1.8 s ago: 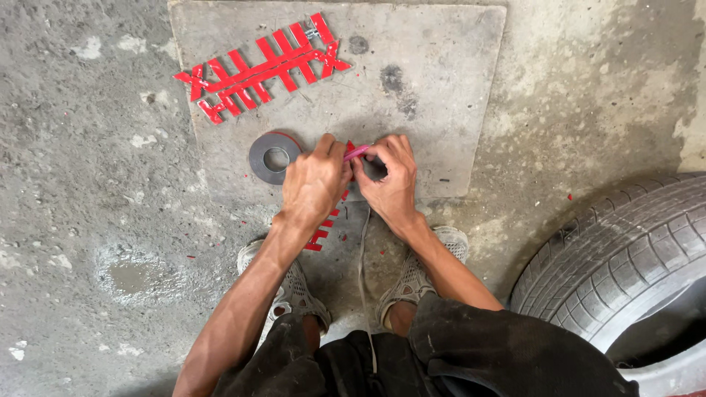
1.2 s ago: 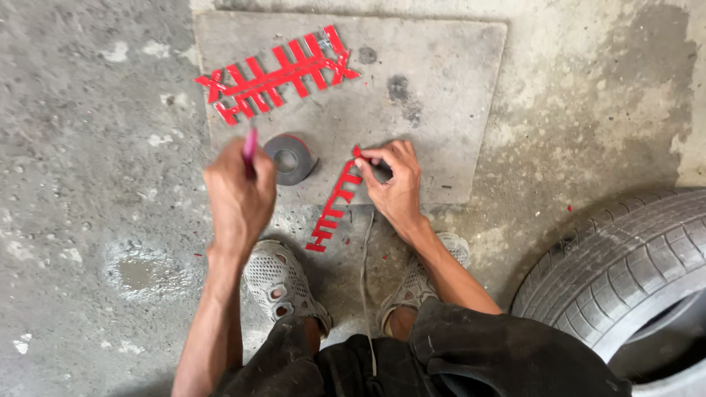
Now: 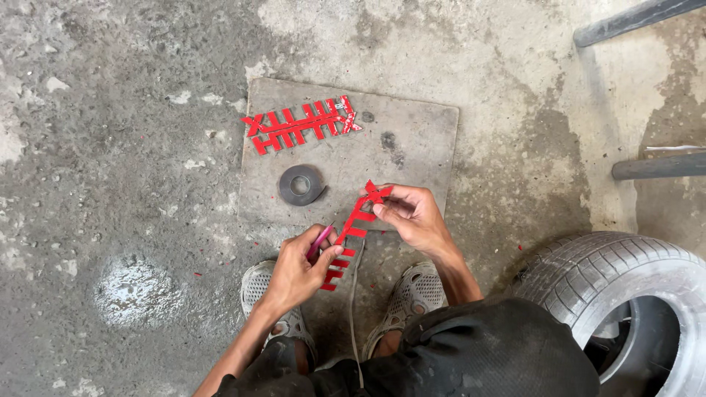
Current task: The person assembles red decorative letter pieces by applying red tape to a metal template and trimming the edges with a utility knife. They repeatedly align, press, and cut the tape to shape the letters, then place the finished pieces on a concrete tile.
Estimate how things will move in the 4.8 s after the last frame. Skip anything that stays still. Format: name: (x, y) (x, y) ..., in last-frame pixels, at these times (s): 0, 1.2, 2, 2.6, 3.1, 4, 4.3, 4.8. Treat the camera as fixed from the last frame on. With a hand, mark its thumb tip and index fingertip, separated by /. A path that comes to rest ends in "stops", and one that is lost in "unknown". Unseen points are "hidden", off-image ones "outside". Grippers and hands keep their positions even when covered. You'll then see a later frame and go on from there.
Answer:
pink utility knife: (319, 243) (332, 248) (335, 245) (289, 175) (286, 118) (242, 196) (245, 203) (224, 214)
red taped HILUX emblem: (353, 232) (363, 234) (368, 230) (416, 194) (414, 211) (341, 147) (313, 129) (315, 134)
red taped HILUX emblem: (298, 116) (298, 116) (298, 116) (298, 116) (305, 116) (269, 182) (270, 186) (246, 190)
left hand: (340, 246)/(334, 243) (351, 253)/(344, 243) (354, 250)/(347, 243) (307, 171)/(302, 157) (301, 115)/(293, 88) (270, 188)/(256, 183) (273, 194)/(260, 188) (254, 202)/(242, 197)
right hand: (377, 208)/(368, 196) (387, 209)/(388, 199) (387, 206)/(387, 193) (409, 172)/(395, 176) (400, 184)/(386, 182) (330, 114)/(319, 113) (322, 115)/(306, 109) (334, 136)/(304, 114)

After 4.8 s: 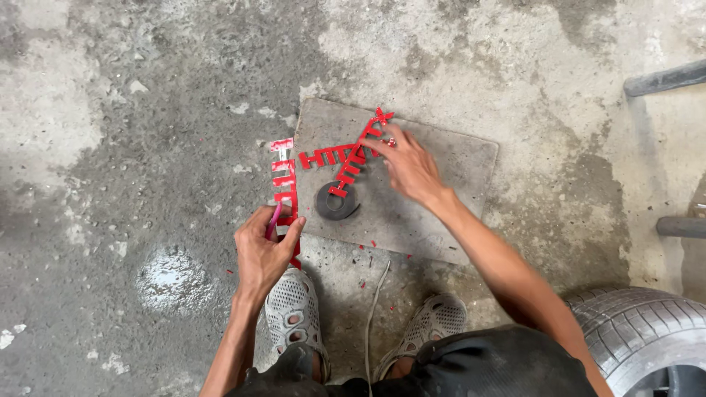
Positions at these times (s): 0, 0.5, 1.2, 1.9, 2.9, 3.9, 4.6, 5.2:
pink utility knife: (274, 221) (268, 231) (311, 232) (310, 203) (301, 195) stops
grey roll of red-backed tape: (335, 201) (335, 201) (335, 201) (335, 201) (370, 229) (354, 244) (354, 246) (349, 254)
red taped HILUX emblem: (357, 154) (348, 157) (343, 140) stops
red taped HILUX emblem: (286, 198) (283, 210) (321, 217) (418, 236) (438, 250) (418, 257) (411, 263) (434, 250)
left hand: (304, 214)/(293, 208) (303, 220)/(291, 213) (338, 235)/(330, 224) (326, 193)/(325, 178) (382, 236)/(389, 224) (387, 239)/(386, 237) (388, 241)/(386, 239) (386, 247)/(386, 242)
right hand: (381, 161)/(357, 139) (349, 150)/(345, 137) (354, 189)/(346, 176) (422, 204)/(402, 204) (444, 234)/(432, 232) (410, 248)/(405, 233) (405, 240)/(401, 239) (416, 237)/(414, 226)

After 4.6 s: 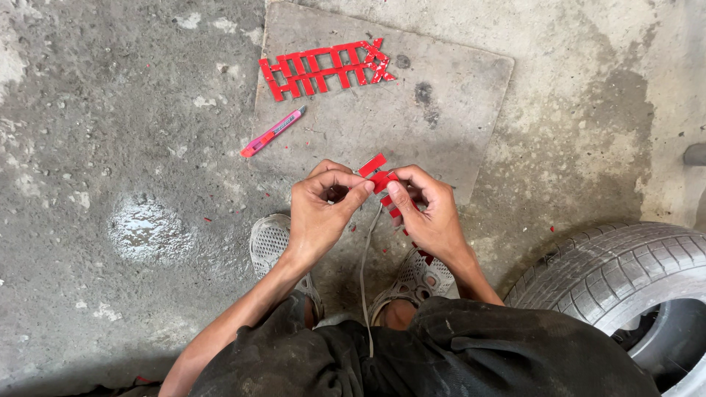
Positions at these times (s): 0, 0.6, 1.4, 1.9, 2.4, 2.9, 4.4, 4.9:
pink utility knife: (274, 132) (274, 132) (274, 132) (274, 132) (274, 132) (274, 132) (284, 132) (340, 155)
grey roll of red-backed tape: (336, 191) (333, 200) (354, 198) (366, 204) (374, 209) (367, 205) (365, 130) (350, 117)
red taped HILUX emblem: (402, 210) (435, 192) (456, 208) (458, 213) (466, 214) (468, 211) (421, 144) (427, 150)
left hand: (370, 186)/(367, 184) (366, 195)/(366, 188) (392, 196)/(385, 191) (399, 201)/(392, 197) (410, 202)/(397, 200) (410, 195)/(401, 183) (305, 106)/(306, 89) (374, 125)/(367, 106)
right hand: (392, 185)/(387, 184) (404, 182)/(402, 167) (413, 196)/(414, 182) (411, 203)/(422, 192) (418, 203)/(427, 197) (422, 196)/(429, 192) (393, 121)/(397, 117) (393, 122)/(400, 118)

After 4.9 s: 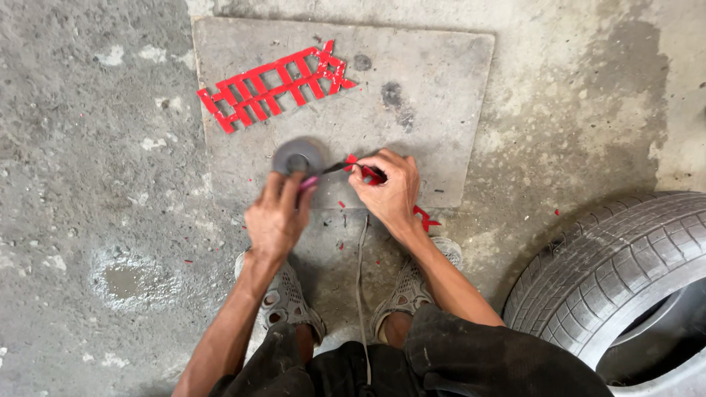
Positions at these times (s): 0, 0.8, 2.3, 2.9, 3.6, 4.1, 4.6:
pink utility knife: (307, 184) (342, 182) (342, 172) (335, 181) (291, 191) (256, 227) (207, 337)
red taped HILUX emblem: (390, 192) (382, 189) (380, 186) (377, 190) (395, 219) (420, 261) (359, 342)
left hand: (324, 174)/(310, 155) (347, 183)/(338, 162) (347, 170)/(338, 148) (339, 182)/(330, 163) (296, 181)/(276, 161) (293, 215)/(281, 193) (276, 329)/(272, 311)
right hand: (347, 164)/(354, 159) (341, 159)/(347, 155) (351, 166)/(356, 162) (347, 165)/(351, 163) (352, 194)/(355, 191) (395, 241)/(386, 225) (298, 350)/(299, 330)

